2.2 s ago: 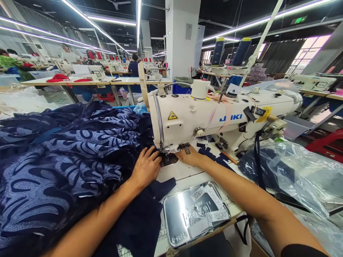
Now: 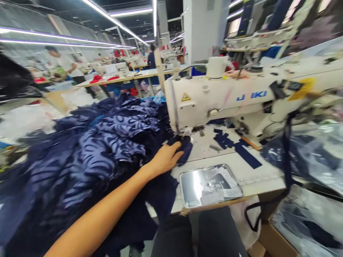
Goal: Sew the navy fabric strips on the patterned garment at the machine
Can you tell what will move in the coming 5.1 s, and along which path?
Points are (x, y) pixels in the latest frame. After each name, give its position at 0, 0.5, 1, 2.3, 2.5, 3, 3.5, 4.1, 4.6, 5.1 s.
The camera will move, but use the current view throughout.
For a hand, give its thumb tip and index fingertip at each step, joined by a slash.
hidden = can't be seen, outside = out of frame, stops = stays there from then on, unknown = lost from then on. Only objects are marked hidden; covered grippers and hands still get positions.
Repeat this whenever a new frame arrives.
navy patterned garment: (166, 171) (170, 151) (166, 158) (165, 154) (166, 155) (165, 156) (165, 151) (167, 147) (167, 146) (164, 143)
small navy fabric strip: hidden (218, 134) (206, 138) (184, 144) (184, 145) (184, 148) (183, 146) (184, 143) (184, 142) (182, 140)
left hand: (181, 152)/(181, 155) (194, 146)/(186, 152) (185, 155)/(185, 157) (179, 160)/(185, 159) (178, 161)/(185, 160) (176, 161)/(185, 159) (178, 157)/(182, 158) (181, 152)/(184, 154) (181, 150)/(184, 151) (177, 152)/(184, 149)

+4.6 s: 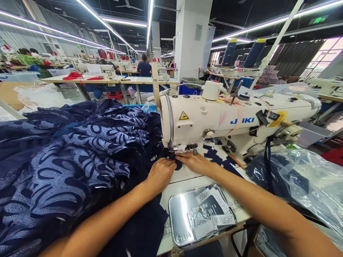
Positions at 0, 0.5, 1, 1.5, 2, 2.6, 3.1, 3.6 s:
navy patterned garment: (155, 161) (153, 158) (151, 154) (153, 155) (153, 154) (153, 153) stops
left hand: (172, 168)/(175, 170) (169, 170)/(176, 167) (167, 167)/(172, 163) (164, 167)/(173, 164) (168, 168)/(173, 165) (169, 167)/(174, 166) (161, 172)/(173, 168) (162, 171)/(173, 166)
right hand: (183, 160)/(175, 158) (182, 160)/(175, 159) (178, 166)/(173, 165) (180, 166)/(175, 166) stops

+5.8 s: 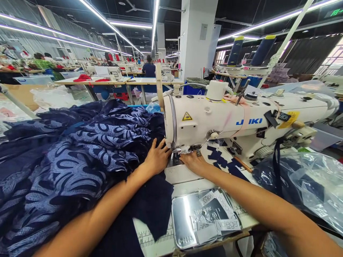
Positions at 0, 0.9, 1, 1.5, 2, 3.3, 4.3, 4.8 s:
navy patterned garment: (150, 203) (143, 213) (146, 208) (162, 180) (157, 179) (155, 191) (154, 187) (156, 185)
small navy fabric strip: hidden hidden hidden (213, 147) (193, 159) (177, 162) (179, 164) (179, 161)
left hand: (168, 156)/(171, 154) (154, 183)/(155, 184) (165, 186)/(158, 186) (189, 165)/(186, 173) (176, 164)/(179, 169) (170, 182)/(178, 180) (177, 175)/(180, 176) (176, 172)/(180, 170)
right hand: (182, 157)/(181, 157) (181, 157)/(180, 155) (183, 159)/(180, 156) (216, 152)/(216, 154) (196, 159)/(194, 161) (182, 163)/(182, 166) (186, 165)/(178, 163) (187, 163)/(178, 159)

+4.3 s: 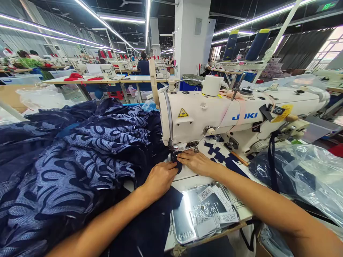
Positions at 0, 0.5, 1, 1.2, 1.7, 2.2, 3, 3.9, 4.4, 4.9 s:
navy patterned garment: (153, 186) (154, 183) (154, 180) (153, 179) (152, 177) (154, 181) (152, 175) (150, 184) (146, 176) (139, 169)
small navy fabric strip: (177, 161) (177, 158) (177, 156) (175, 155) (173, 157) (174, 159) (167, 154) (165, 163) hidden hidden
left hand: (175, 173)/(179, 173) (174, 169)/(178, 168) (175, 164)/(178, 164) (175, 168)/(180, 164) (170, 164)/(173, 162) (173, 170)/(173, 171) (169, 170)/(168, 155) (167, 172)/(171, 169) (161, 168)/(162, 151) (150, 156)/(154, 149)
right hand: (184, 162)/(176, 160) (185, 160)/(176, 157) (185, 158)/(176, 154) (184, 159)/(177, 155) (177, 163)/(177, 164) (178, 165)/(182, 166) (185, 150)/(188, 152) (186, 149)/(185, 150) unknown

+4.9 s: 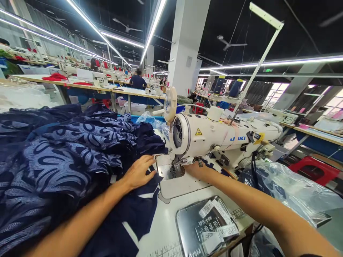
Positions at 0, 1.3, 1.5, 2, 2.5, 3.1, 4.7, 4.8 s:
navy patterned garment: (147, 143) (147, 143) (147, 143) (147, 143) (136, 144) (148, 148) stops
navy patterned garment: (139, 184) (136, 193) stops
left hand: (154, 170)/(157, 162) (164, 143)/(163, 152) (170, 130)/(174, 126) (170, 126)/(171, 131) (132, 135)/(139, 132) (172, 151)/(174, 157) (168, 93)/(167, 99) (168, 115)/(166, 123)
right hand: (185, 164)/(183, 162) (190, 168)/(186, 168) (189, 167)/(186, 168) (189, 167)/(186, 167) (189, 167)/(186, 167) (190, 168)/(188, 165) (189, 165)/(188, 169) (189, 165)/(188, 168)

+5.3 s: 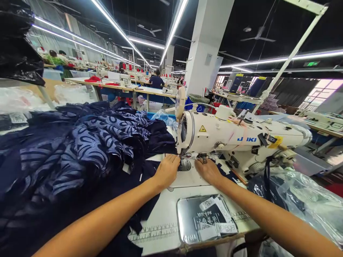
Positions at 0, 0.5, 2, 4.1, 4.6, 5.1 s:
left hand: (178, 165)/(181, 167) (189, 191)/(188, 194) (180, 161)/(181, 163) (183, 161)/(182, 160) (197, 190)/(199, 193) (192, 170)/(191, 172)
right hand: (198, 164)/(196, 165) (185, 165)/(183, 169) (186, 160)/(183, 165) (185, 160)/(183, 161) (187, 168)/(189, 170) (219, 175)/(220, 178)

